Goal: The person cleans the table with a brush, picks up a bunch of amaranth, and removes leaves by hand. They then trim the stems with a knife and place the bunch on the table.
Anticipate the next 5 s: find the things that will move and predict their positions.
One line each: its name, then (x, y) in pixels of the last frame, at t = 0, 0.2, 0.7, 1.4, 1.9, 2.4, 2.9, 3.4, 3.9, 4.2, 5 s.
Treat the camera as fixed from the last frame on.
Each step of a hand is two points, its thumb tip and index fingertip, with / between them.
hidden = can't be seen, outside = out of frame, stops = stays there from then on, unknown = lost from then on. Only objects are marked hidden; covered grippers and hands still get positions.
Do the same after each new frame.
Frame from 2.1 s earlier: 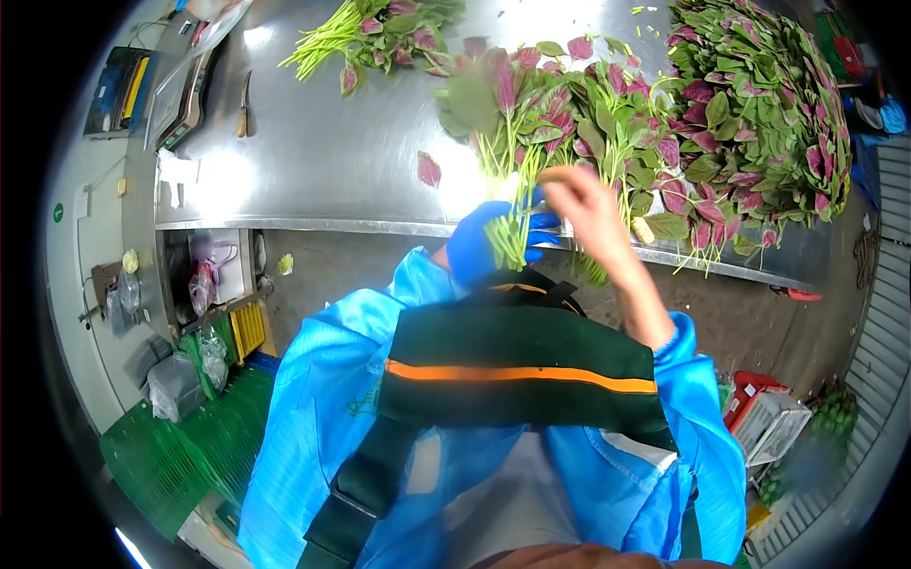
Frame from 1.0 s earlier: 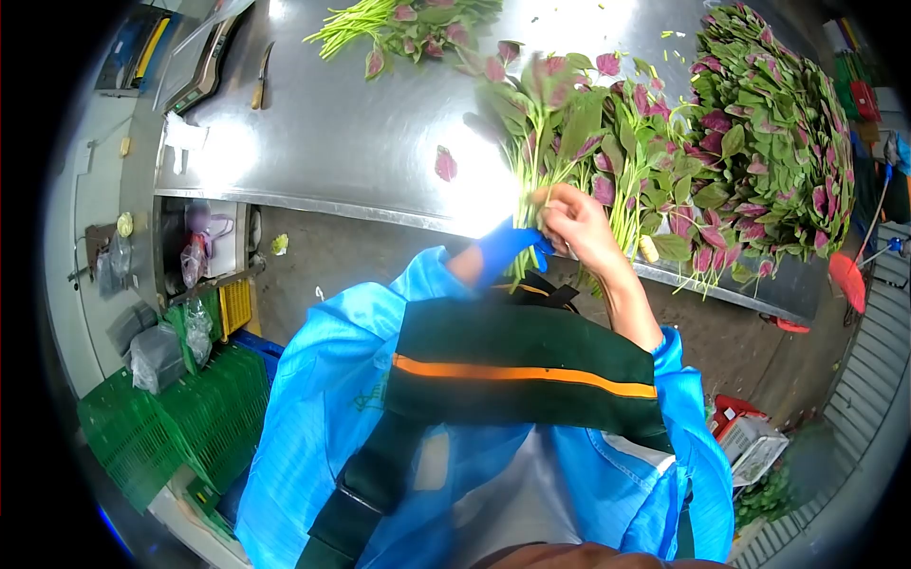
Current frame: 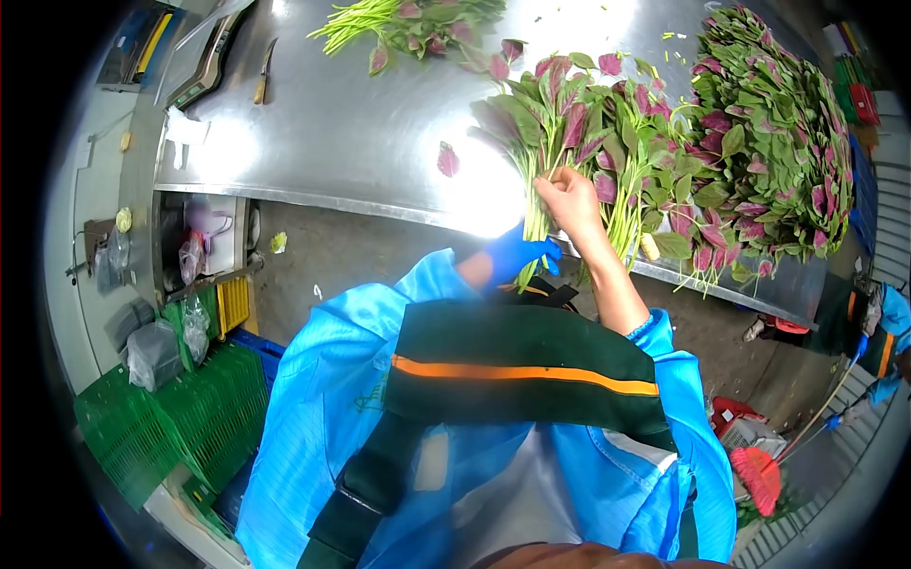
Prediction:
bunch of amaranth: (538, 159) (541, 157) (538, 165) (524, 162) (541, 169) (532, 166) (548, 165) (562, 146) (553, 156) (569, 156) (557, 166)
left hand: (553, 245)/(561, 240) (553, 248)/(560, 243) (551, 228)/(563, 233) (569, 233)/(578, 224) (572, 238)/(580, 235) (565, 232)/(574, 231) (579, 239)/(586, 225) (583, 220)/(590, 221) (582, 232)/(585, 232) (599, 226)/(598, 227) (580, 243)/(587, 247)
right hand: (539, 185)/(548, 193) (544, 180)/(548, 183) (544, 257)/(546, 255) (580, 228)/(588, 236) (596, 231)/(600, 232) (625, 259)/(629, 257) (694, 258)/(691, 253) (650, 241)/(639, 245) (628, 235)/(630, 248) (622, 227)/(612, 235) (638, 237)/(648, 236)

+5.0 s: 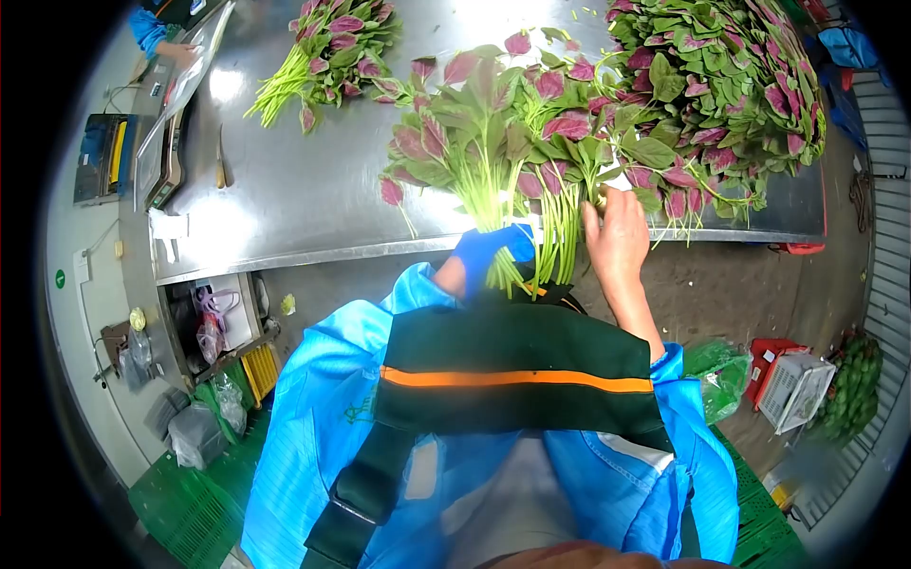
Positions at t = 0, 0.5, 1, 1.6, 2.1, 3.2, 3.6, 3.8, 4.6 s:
right hand: (585, 205)/(597, 201) (566, 194)/(576, 200) (567, 203)/(574, 199) (646, 176)/(648, 174) (544, 200)/(552, 196) (506, 235)/(505, 217) (673, 193)/(657, 189) (612, 222)/(617, 219) (525, 218)/(530, 230)

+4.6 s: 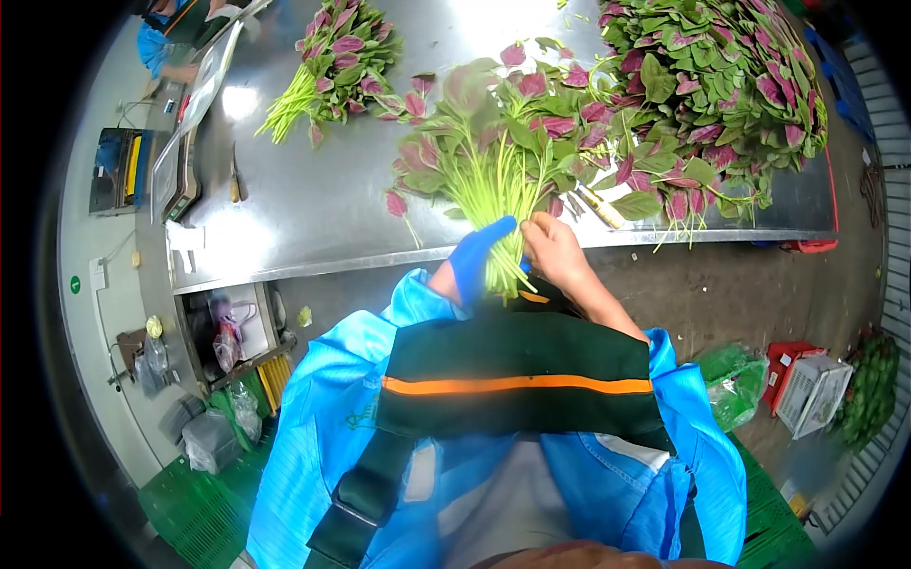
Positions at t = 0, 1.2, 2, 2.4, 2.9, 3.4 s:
bunch of amaranth: (487, 174) (480, 158) (447, 92) (445, 90) (458, 109) (426, 169)
left hand: (506, 227)/(525, 231) (493, 225)/(509, 225) (368, 81)/(372, 73) (347, 98)/(352, 81) (377, 139)/(389, 121) (353, 235)/(365, 240)
right hand: (523, 225)/(528, 237) (551, 193)/(558, 185) (476, 285)/(478, 271) (456, 150)/(456, 140) (366, 246)/(368, 220) (391, 227)/(332, 161)

